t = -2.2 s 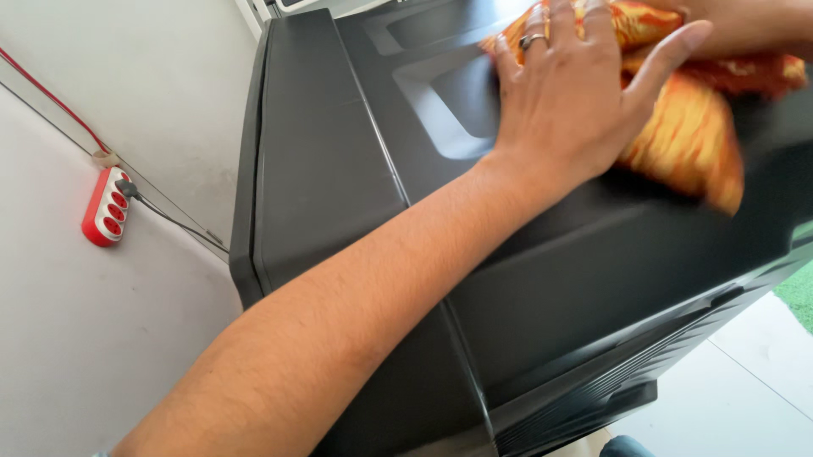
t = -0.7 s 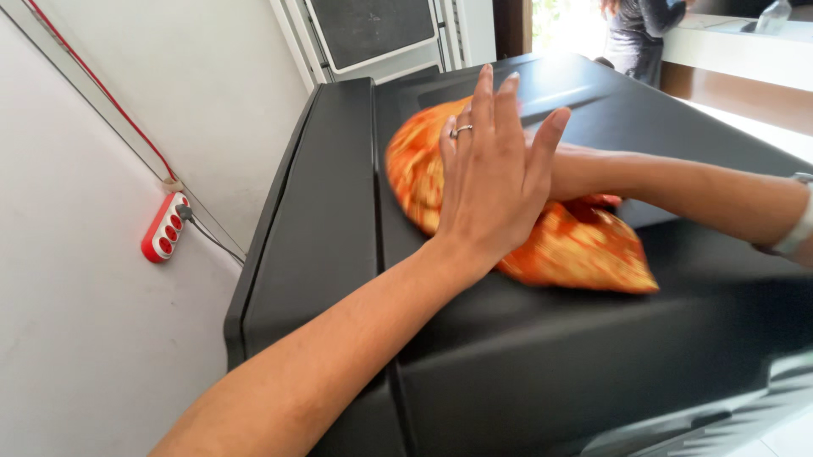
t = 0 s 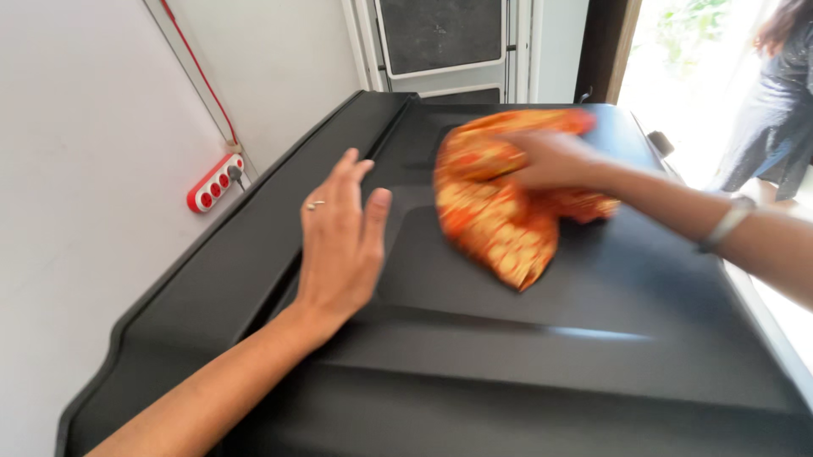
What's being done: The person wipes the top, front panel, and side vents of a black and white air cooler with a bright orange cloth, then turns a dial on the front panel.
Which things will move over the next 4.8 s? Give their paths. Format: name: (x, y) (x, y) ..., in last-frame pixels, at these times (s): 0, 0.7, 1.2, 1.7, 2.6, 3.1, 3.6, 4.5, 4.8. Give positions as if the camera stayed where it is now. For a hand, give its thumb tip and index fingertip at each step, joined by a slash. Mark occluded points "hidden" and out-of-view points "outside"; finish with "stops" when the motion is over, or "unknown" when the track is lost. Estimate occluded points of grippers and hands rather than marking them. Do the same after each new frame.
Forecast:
orange patterned cloth: (506, 188) (552, 124) (392, 241) (482, 130) (646, 205) outside (702, 197) (652, 151) (704, 230)
left hand: (385, 193)/(363, 159) (387, 204)/(358, 166) (388, 204)/(365, 148) (385, 237)/(375, 209) (391, 242)/(393, 226) (424, 260)/(422, 234) (737, 228)/(685, 190) (681, 240)/(639, 213) (676, 233)/(638, 205)
right hand: (518, 188)/(499, 138) (551, 126)/(548, 95) (412, 260)/(348, 228) (498, 131)/(487, 101) (664, 223)/(697, 158) outside (669, 212)/(686, 148) (655, 153)/(657, 145) (703, 237)/(695, 219)

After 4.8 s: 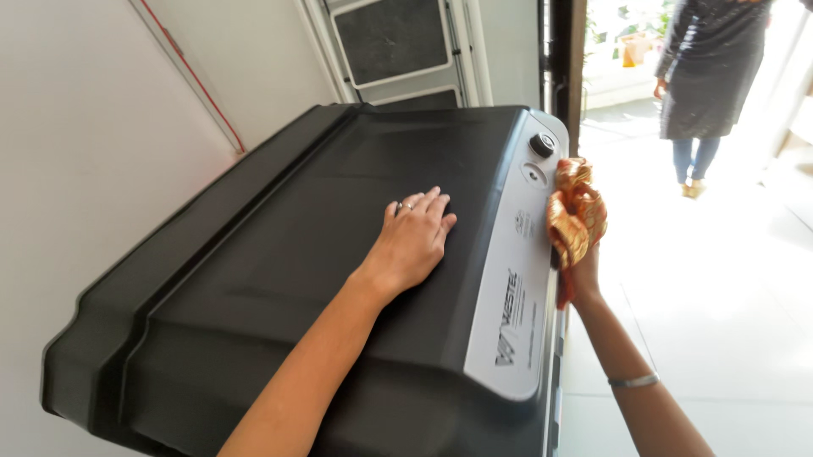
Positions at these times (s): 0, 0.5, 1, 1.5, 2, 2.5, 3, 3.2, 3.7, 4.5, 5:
orange patterned cloth: (575, 218) (560, 368) (507, 263) (518, 196) (513, 166) (474, 352) (486, 217) (454, 269) (357, 357) (365, 315) (261, 314)
left hand: (450, 219)/(442, 198) (454, 218)/(446, 199) (438, 215)/(438, 202) (436, 215)/(433, 202) (434, 210)/(436, 194) (413, 179)/(413, 170) (321, 264)/(323, 236) (276, 286)/(280, 264) (272, 292)/(276, 280) (253, 297)/(240, 266) (164, 319)/(144, 283)
right hand: (567, 225)/(576, 209) (564, 372)/(573, 335) (523, 252)/(529, 187) (501, 208)/(506, 159) (521, 184)/(519, 150) (469, 381)/(456, 337) (480, 227)/(485, 187) (442, 285)/(432, 243) (352, 372)/(335, 322) (364, 305)/(342, 254) (247, 342)/(245, 279)

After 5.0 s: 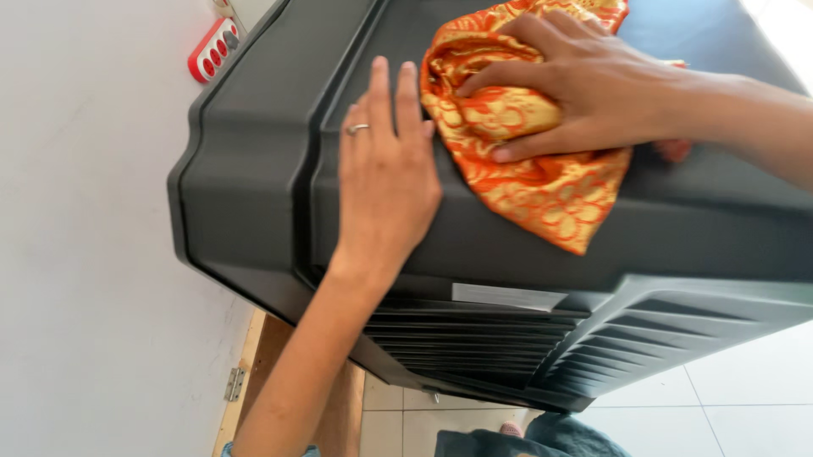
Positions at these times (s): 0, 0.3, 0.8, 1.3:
orange patterned cloth: (527, 121) (573, 99) (452, 149) hidden
left hand: (425, 125)/(404, 69) (341, 115)/(330, 74) (317, 106)/(314, 67) (301, 109)/(298, 67)
right hand: (513, 155)/(484, 85) (559, 107)/(537, 41) (478, 190)/(422, 140) unknown

